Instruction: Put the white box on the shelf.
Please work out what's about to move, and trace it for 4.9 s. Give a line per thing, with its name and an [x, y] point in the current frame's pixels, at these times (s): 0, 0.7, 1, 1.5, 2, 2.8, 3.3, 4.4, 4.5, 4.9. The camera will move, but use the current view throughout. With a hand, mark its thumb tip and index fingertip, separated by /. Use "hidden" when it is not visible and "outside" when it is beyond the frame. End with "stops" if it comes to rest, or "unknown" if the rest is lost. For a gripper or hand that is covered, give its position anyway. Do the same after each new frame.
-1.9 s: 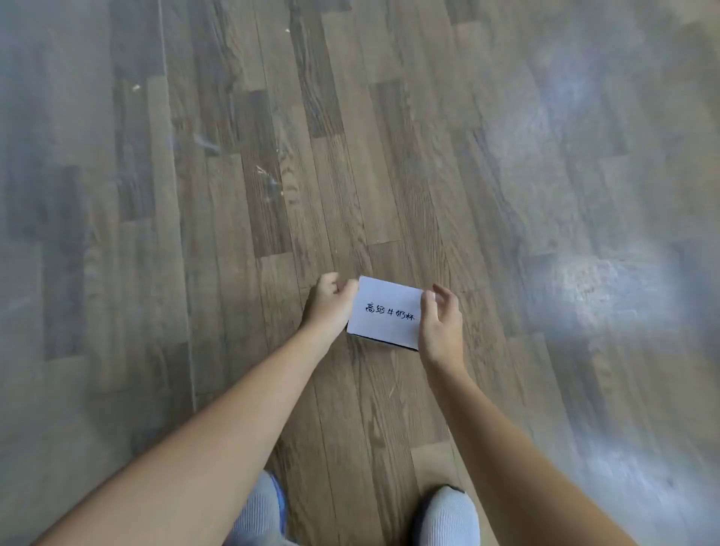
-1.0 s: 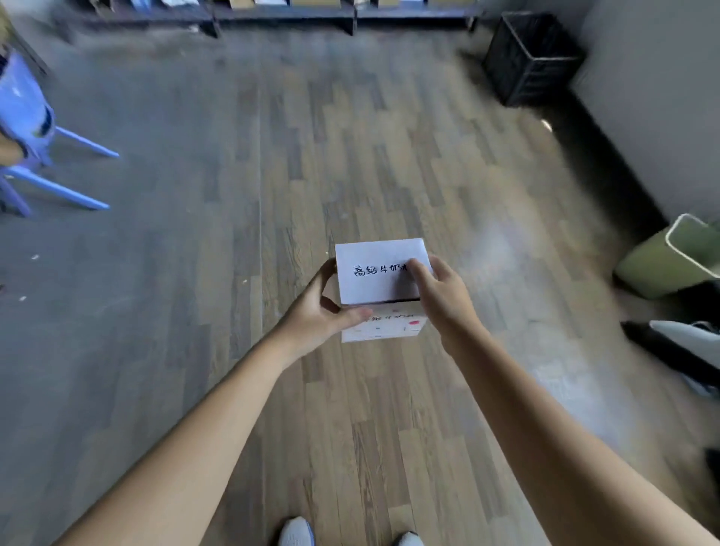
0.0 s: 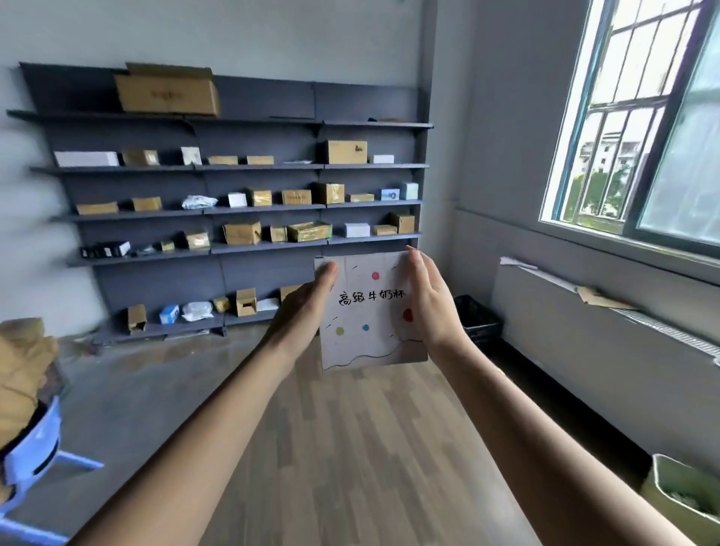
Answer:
white box with colorful dots: [371, 310] [395, 192] [384, 169] [394, 167] [406, 160] [403, 161] [411, 155] [405, 153] stops
left hand: [335, 258]/[348, 269] [374, 173]/[380, 186] [366, 154]/[369, 165] [381, 154]/[382, 162] [397, 153]/[399, 154] [396, 156]/[396, 158] [405, 152]/[405, 152] [402, 153]/[401, 150] [404, 151]/[401, 149] [405, 153]/[397, 144]
right hand: [412, 249]/[393, 252] [419, 167]/[404, 171] [403, 148]/[391, 154] [409, 151]/[403, 152] [418, 147]/[413, 147] [410, 153]/[407, 153] [417, 149]/[415, 149] [411, 148]/[407, 149] [410, 148]/[408, 145] [409, 152]/[414, 145]

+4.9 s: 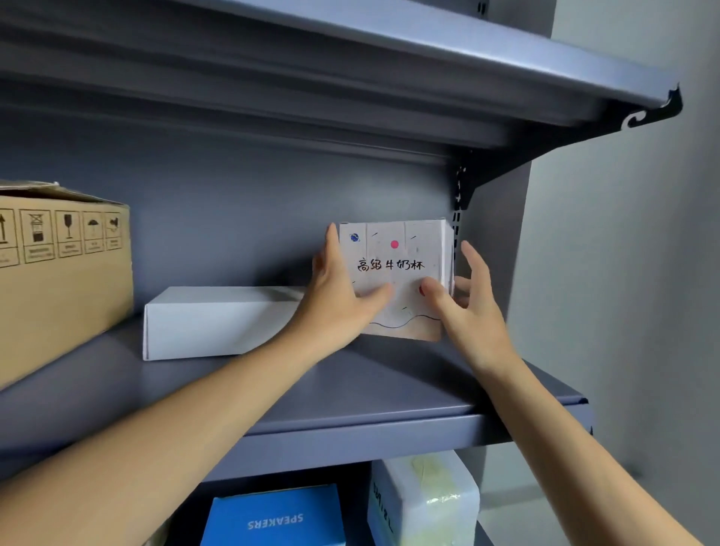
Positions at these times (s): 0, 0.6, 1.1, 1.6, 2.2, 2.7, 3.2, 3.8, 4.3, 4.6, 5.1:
white box with colorful dots: [394, 278] [416, 257] [420, 252] [422, 271] [415, 252] [411, 260] [412, 250] [419, 259] [415, 278] stops
left hand: [392, 287]/[341, 223] [412, 255]/[377, 226] [394, 249]/[407, 241] [414, 268]/[396, 235] [374, 249]/[388, 246] [405, 265]/[379, 221] [394, 245]/[394, 233] [405, 260]/[395, 228] [364, 236]/[393, 253] [382, 281]/[379, 243] [396, 273]/[371, 247]
right hand: [424, 280]/[457, 237] [445, 277]/[464, 238] [464, 259]/[432, 248] [446, 287]/[458, 265] [460, 272]/[455, 253] [436, 285]/[463, 249] [458, 269]/[438, 262] [453, 280]/[462, 259] [505, 263]/[452, 251] [483, 266]/[458, 252] [466, 278]/[467, 281]

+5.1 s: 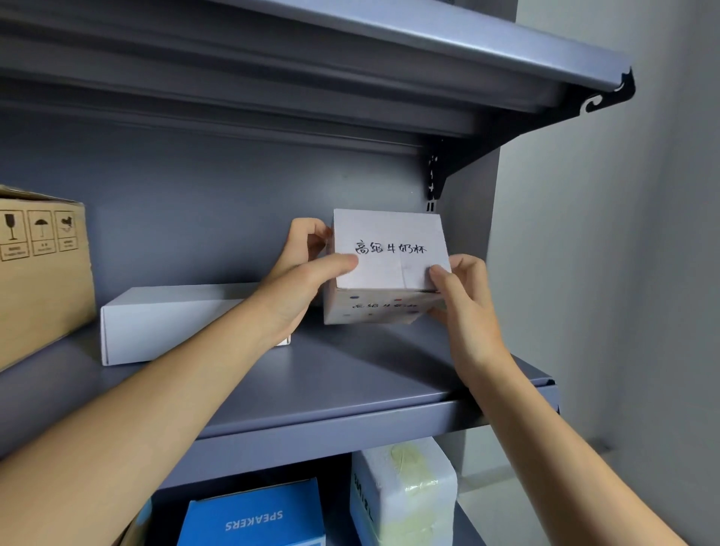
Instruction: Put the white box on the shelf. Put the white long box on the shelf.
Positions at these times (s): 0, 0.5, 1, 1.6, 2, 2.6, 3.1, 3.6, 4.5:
white box with colorful dots: [387, 266] [396, 285] [390, 296] [400, 294] stops
long plain white box: [183, 322] [183, 322] [183, 322] [191, 325] [205, 318] [185, 294] [182, 294] [197, 253] [179, 292]
left hand: [362, 265]/[338, 240] [377, 269]/[362, 231] [356, 278]/[348, 245] [212, 320]/[205, 266] [207, 350]/[211, 280] [158, 315]/[183, 257] [181, 317]/[178, 264] [137, 267]/[68, 167] [182, 318]/[180, 264]
right hand: [433, 268]/[435, 270] [455, 254]/[436, 255] [433, 286]/[423, 266] [290, 294]/[277, 285] [266, 304]/[286, 269] [278, 326]/[279, 255] [260, 333]/[249, 269] [251, 314]/[276, 245] [235, 320]/[240, 238]

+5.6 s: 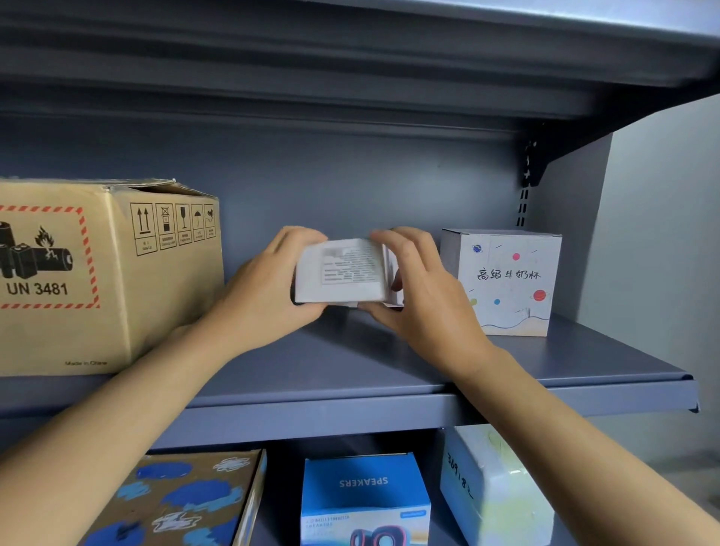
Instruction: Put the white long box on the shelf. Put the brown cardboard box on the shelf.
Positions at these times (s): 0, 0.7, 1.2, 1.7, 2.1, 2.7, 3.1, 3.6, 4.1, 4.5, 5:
long plain white box: [347, 271] [342, 260] [340, 261] [347, 265] [349, 268] [341, 306] [330, 309] stops
brown PICO cardboard box: [101, 276] [101, 276] [101, 276] [101, 276] [101, 276] [101, 276] [101, 276] [101, 276] [101, 276] [135, 267] [94, 283]
left hand: [321, 293]/[325, 243] [286, 226]/[287, 248] [260, 214]/[292, 232] [293, 306]/[291, 217] [301, 303]/[294, 215] [303, 283]/[305, 249] [262, 273]/[271, 251] [97, 332]/[115, 304] outside outside outside
right hand: [360, 299]/[374, 232] [414, 262]/[416, 244] [416, 271]/[411, 239] [407, 284]/[410, 245] [411, 289]/[414, 247] [395, 298]/[385, 277] [351, 299]/[343, 274] [228, 362]/[221, 321] [91, 291]/[127, 275] [95, 290]/[148, 279] outside/[86, 276]

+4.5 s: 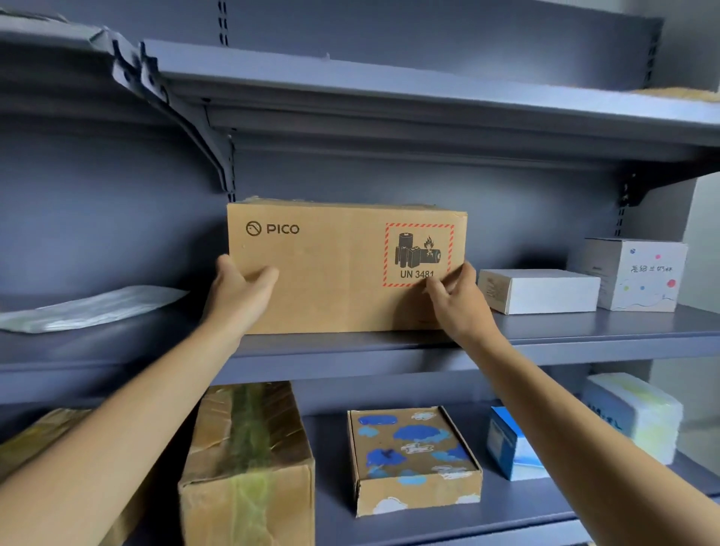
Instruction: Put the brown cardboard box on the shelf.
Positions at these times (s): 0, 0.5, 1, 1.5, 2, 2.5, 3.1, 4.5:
brown PICO cardboard box: [348, 267] [349, 277] [350, 285] [351, 285] [366, 283] [373, 288] [364, 288] [358, 288]
left hand: [268, 267]/[247, 265] [271, 275]/[229, 281] [304, 298]/[270, 263] [271, 284]/[236, 262] [290, 321]/[227, 274] [327, 337]/[263, 289] [281, 264]/[258, 249] [210, 298]/[213, 270]
right hand: [433, 276]/[448, 271] [432, 297]/[465, 266] [414, 292]/[439, 243] [445, 231]/[419, 231] [480, 251]/[431, 269] [512, 267]/[489, 286] [463, 285]/[488, 246] [461, 281]/[473, 274]

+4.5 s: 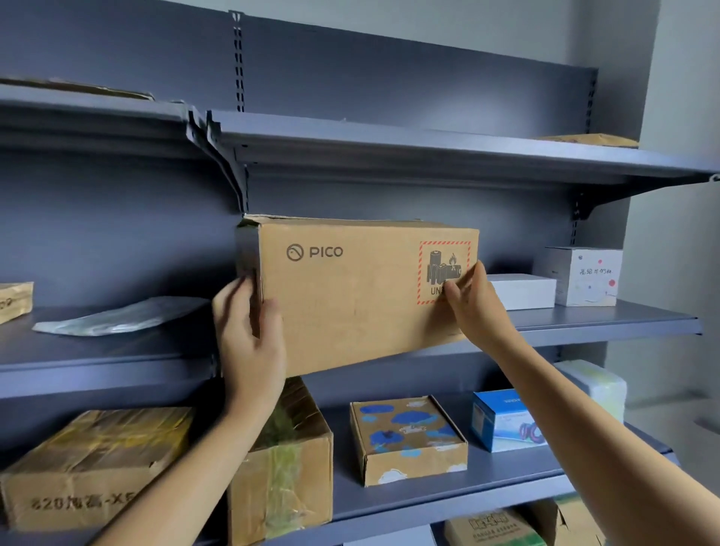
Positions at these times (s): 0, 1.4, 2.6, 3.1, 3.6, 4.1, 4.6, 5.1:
brown PICO cardboard box: [360, 293] [387, 297] [399, 388] [394, 372] [390, 356] [399, 333] [420, 332] [400, 415]
left hand: [272, 298]/[262, 279] [321, 287]/[310, 239] [191, 347]/[252, 302] unknown
right hand: [446, 284]/[455, 278] [484, 237]/[496, 223] [541, 328]/[514, 297] unknown

